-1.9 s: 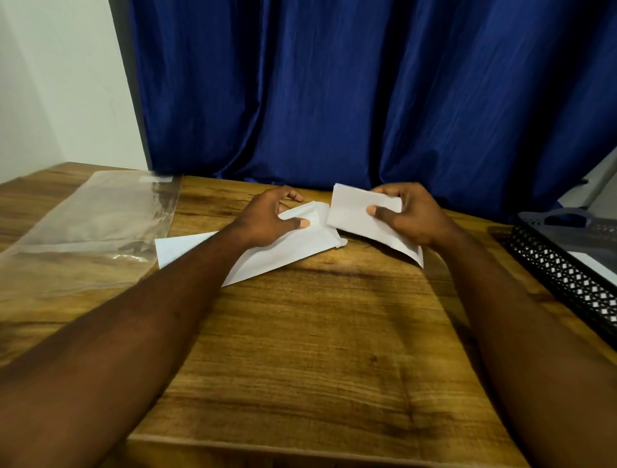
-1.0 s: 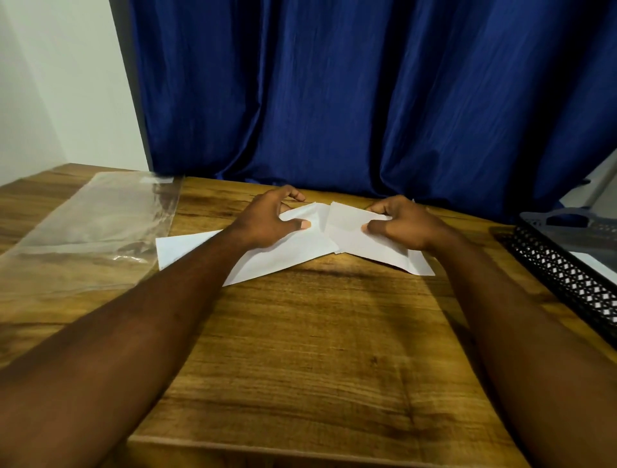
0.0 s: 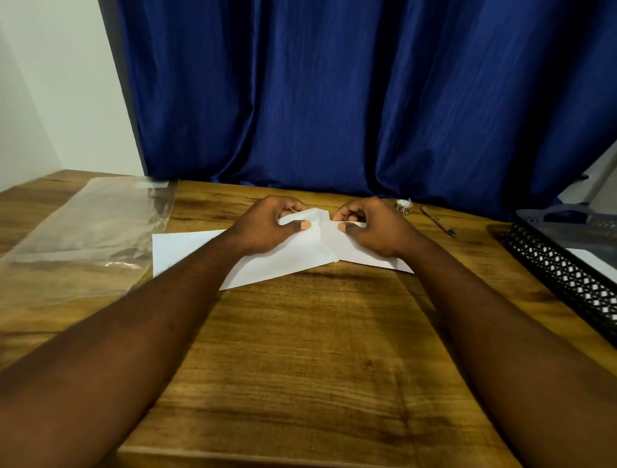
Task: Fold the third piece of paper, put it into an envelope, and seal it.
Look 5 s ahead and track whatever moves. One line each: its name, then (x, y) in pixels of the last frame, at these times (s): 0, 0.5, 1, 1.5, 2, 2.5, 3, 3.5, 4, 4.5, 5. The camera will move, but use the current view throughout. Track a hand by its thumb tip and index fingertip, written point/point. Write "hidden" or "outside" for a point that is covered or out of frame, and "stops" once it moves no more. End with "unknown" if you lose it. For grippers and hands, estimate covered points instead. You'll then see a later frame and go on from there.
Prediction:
white envelope: (255, 259) (258, 264) (248, 254) (241, 251) (239, 247) (239, 246) (245, 243) (270, 250) (267, 251) (269, 249) (270, 244)
folded white paper: (364, 246) (363, 254) (355, 247) (350, 246) (335, 241) hidden hidden hidden hidden hidden hidden
left hand: (308, 220)/(306, 207) (316, 222)/(314, 212) (303, 213)/(302, 223) (298, 209)/(301, 216) (298, 203)/(301, 210) (299, 204)/(301, 212) (301, 199)/(304, 205) (324, 240)/(327, 229) (325, 247)/(328, 233) (328, 244)/(318, 219) (306, 223)/(301, 220)
right hand: (340, 224)/(334, 220) (332, 227)/(333, 216) (352, 229)/(345, 217) (360, 230)/(353, 224) (349, 222)/(352, 210) (319, 227)/(321, 208) (321, 235)/(326, 210) (349, 222)/(349, 232) (341, 235)/(334, 234) (348, 266)/(339, 224) (346, 231)/(344, 222)

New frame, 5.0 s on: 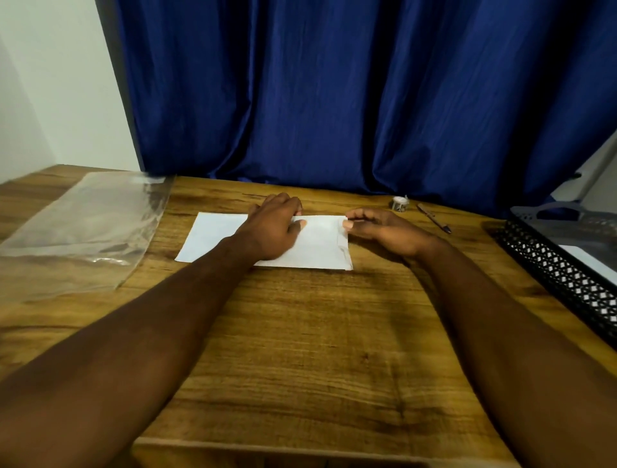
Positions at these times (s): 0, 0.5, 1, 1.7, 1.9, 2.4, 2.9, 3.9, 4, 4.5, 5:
white envelope: (268, 240) (291, 197) (300, 236) stops
small roll of stamps: (399, 204) (399, 204) (399, 204) (399, 204) (399, 204) (382, 192) (316, 190) (348, 188) (352, 189) (334, 208) (337, 206)
left hand: (304, 220)/(300, 217) (313, 179)/(313, 170) (337, 255)/(325, 245) (338, 237)/(325, 228) (336, 232)/(324, 228) (334, 225)/(322, 222) (322, 198)/(313, 203) (315, 211)/(309, 190) (312, 211)/(306, 190) (319, 219)/(319, 198) (327, 225)/(321, 196)
right hand: (344, 228)/(342, 219) (361, 200)/(363, 195) (378, 229)/(363, 232) (377, 218)/(382, 210) (392, 216)/(408, 195) (377, 201)/(383, 195) (327, 211)/(318, 199) (354, 190)/(349, 190) (358, 192)/(353, 190) (341, 205)/(333, 206) (344, 203)/(338, 204)

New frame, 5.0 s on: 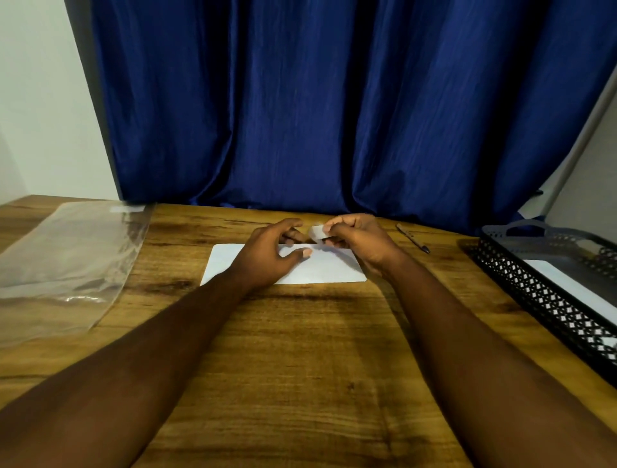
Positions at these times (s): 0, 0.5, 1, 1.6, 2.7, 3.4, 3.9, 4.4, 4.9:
white envelope: (286, 263) (286, 263) (286, 263) (286, 263) (286, 263) (286, 263) (281, 260) (260, 257) (261, 261)
small roll of stamps: (319, 233) (376, 224) stops
postage stamp: hidden hidden hidden (338, 249) (338, 249) (341, 253) (343, 239) (330, 230) (331, 239)
left hand: (310, 251)/(303, 222) (321, 261)/(314, 240) (322, 268)/(312, 240) (324, 271)/(312, 248) (322, 271)/(312, 248) (322, 271)/(312, 249) (321, 269)/(312, 231) (330, 220)/(326, 219) (327, 222)/(326, 227)
right hand: (327, 229)/(320, 230) (376, 228)/(373, 231) (353, 232)/(349, 233) (344, 253)/(340, 254) (345, 252)/(337, 254) (354, 245)/(346, 246) (338, 247)/(344, 233) (326, 241)/(329, 225) (329, 254)/(324, 233)

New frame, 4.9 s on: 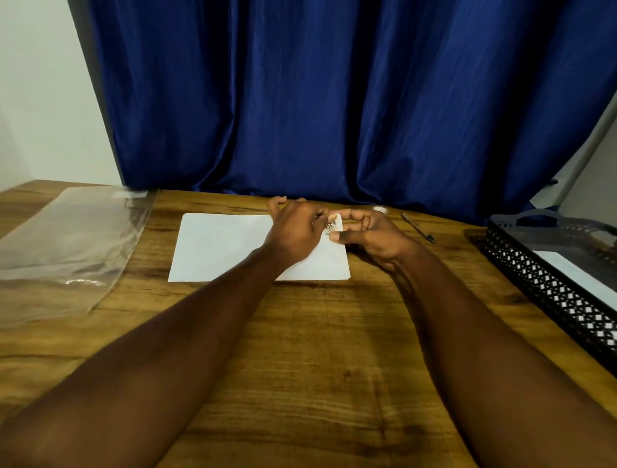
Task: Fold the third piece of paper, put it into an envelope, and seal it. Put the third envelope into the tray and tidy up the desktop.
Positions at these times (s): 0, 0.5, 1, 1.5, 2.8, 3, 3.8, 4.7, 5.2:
white envelope: (260, 247) (301, 203) (307, 200) (343, 210) outside stops
small roll of stamps: (380, 210) (380, 210) (380, 210) (380, 210) (380, 210) (380, 210) (381, 216) (413, 233) (411, 234)
postage stamp: (332, 226) (365, 207) (369, 231) (374, 259) hidden hidden outside stops
dark pen: (417, 228) (417, 228) (417, 228) (417, 228) (417, 228) (417, 228) (421, 228) (421, 234) (424, 239)
left hand: (328, 208)/(327, 214) (321, 203)/(300, 180) (294, 200)/(293, 198) (322, 200)/(320, 213) (509, 252)/(498, 252) (484, 242)/(473, 241) (391, 222)/(383, 210) (414, 241)/(405, 216) (390, 233)/(375, 212)
right hand: (330, 242)/(325, 220) (358, 216)/(358, 207) (346, 233)/(339, 221) (359, 210)/(358, 209) outside (604, 243)/(613, 232) (421, 232)/(431, 238) (422, 232)/(436, 241) (408, 226)/(409, 225)

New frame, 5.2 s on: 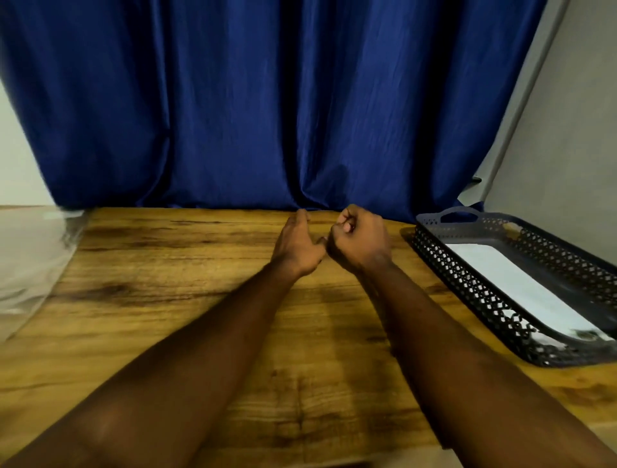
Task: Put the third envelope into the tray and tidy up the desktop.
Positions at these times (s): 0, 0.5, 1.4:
clear plastic bag: (29, 261) (29, 261) (28, 290)
left hand: (327, 237)/(312, 218) (196, 247)/(171, 229) (133, 277)/(83, 270)
right hand: (340, 229)/(341, 228) (221, 259)/(221, 253) (191, 269)/(197, 264)

